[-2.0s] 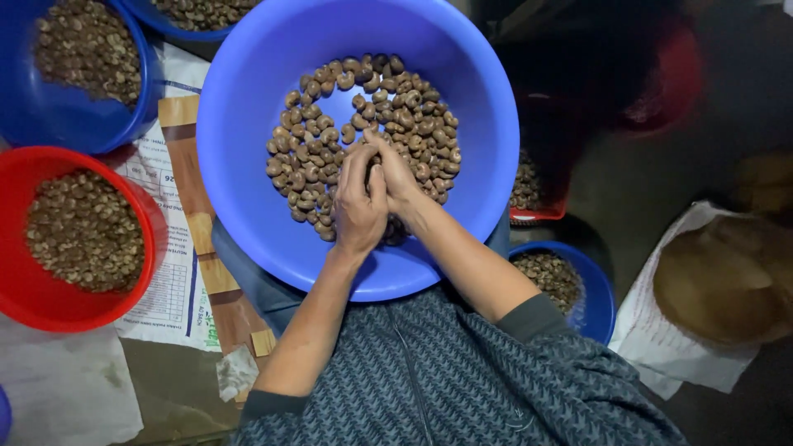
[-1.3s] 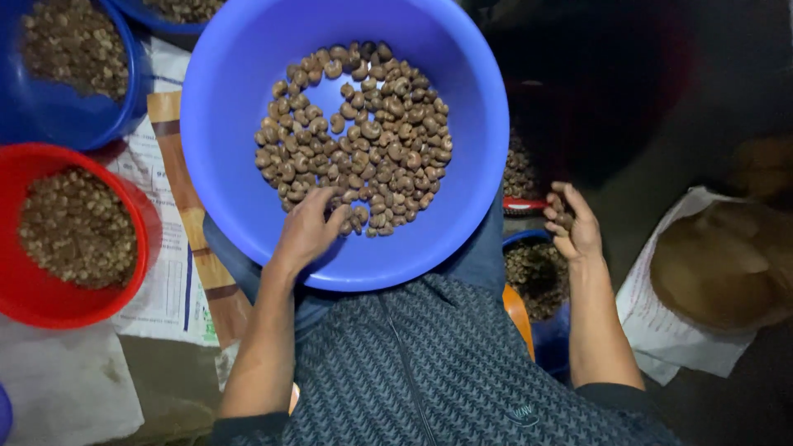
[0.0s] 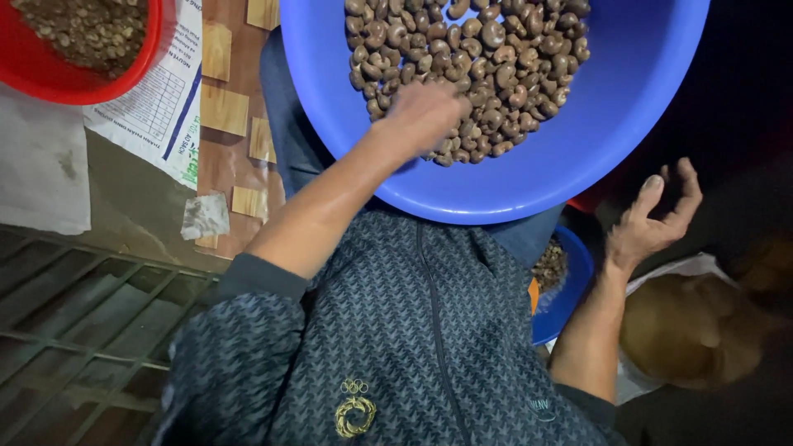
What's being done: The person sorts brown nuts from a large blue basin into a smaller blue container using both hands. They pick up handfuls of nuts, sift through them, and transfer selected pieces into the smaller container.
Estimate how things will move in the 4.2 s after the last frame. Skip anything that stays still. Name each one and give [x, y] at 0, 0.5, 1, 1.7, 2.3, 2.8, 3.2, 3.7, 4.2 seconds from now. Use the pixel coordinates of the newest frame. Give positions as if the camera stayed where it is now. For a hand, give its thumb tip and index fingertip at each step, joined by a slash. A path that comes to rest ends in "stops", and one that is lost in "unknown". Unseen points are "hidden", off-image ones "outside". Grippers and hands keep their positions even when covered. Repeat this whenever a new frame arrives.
left hand: [426, 110]/[436, 122] [400, 108]/[399, 115] [437, 149]/[438, 141] [451, 147]/[440, 141] [456, 130]/[455, 134] [446, 152]/[459, 149] [430, 106]/[439, 101] [430, 120]/[437, 119] [420, 113]/[420, 110]
right hand: [657, 180]/[683, 163] [586, 142]/[594, 123] [536, 120]/[543, 104] [534, 119]/[543, 102] [536, 124]/[544, 109] [530, 124]/[540, 108] [522, 127]/[534, 111] [520, 131]/[531, 103] [462, 110]/[473, 78]

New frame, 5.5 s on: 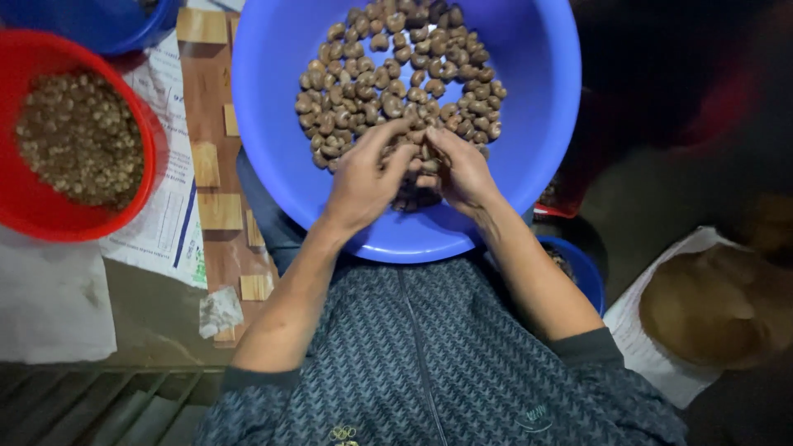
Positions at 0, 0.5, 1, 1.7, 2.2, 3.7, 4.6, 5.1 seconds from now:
handful of brown nuts: [419, 159] [571, 230] [540, 288] hidden hidden hidden hidden hidden
small handful of brown nuts: hidden hidden hidden hidden hidden [536, 138] [419, 135] [417, 137]
left hand: [409, 148]/[410, 123] [329, 149]/[337, 142] [291, 153]/[297, 146] [278, 168]/[282, 154] [305, 178]/[306, 162] [407, 160]/[408, 163] [241, 177]/[248, 167] [222, 185]/[257, 185]
right hand: [432, 129]/[419, 138] [569, 211]/[568, 210] [539, 281]/[536, 274] [589, 203]/[598, 189] [472, 154]/[472, 104] [545, 95]/[535, 104] [416, 135]/[418, 126] [400, 142]/[412, 131]

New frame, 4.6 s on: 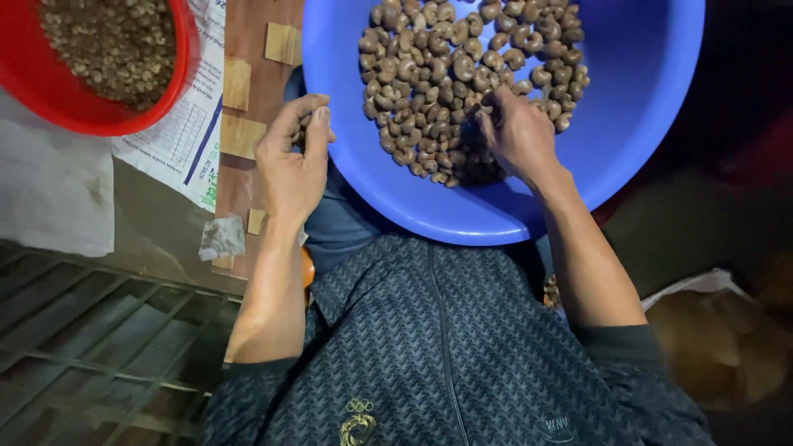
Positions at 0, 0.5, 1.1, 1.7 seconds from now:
small handful of brown nuts: [491, 114] [489, 116] [610, 249] [579, 275]
left hand: [320, 109]/[329, 100] [285, 115]/[317, 124] [313, 114]/[331, 125] [371, 135]/[367, 134]
right hand: [487, 114]/[493, 105] [470, 117]/[486, 108] [604, 237]/[604, 234] [577, 270]/[585, 274]

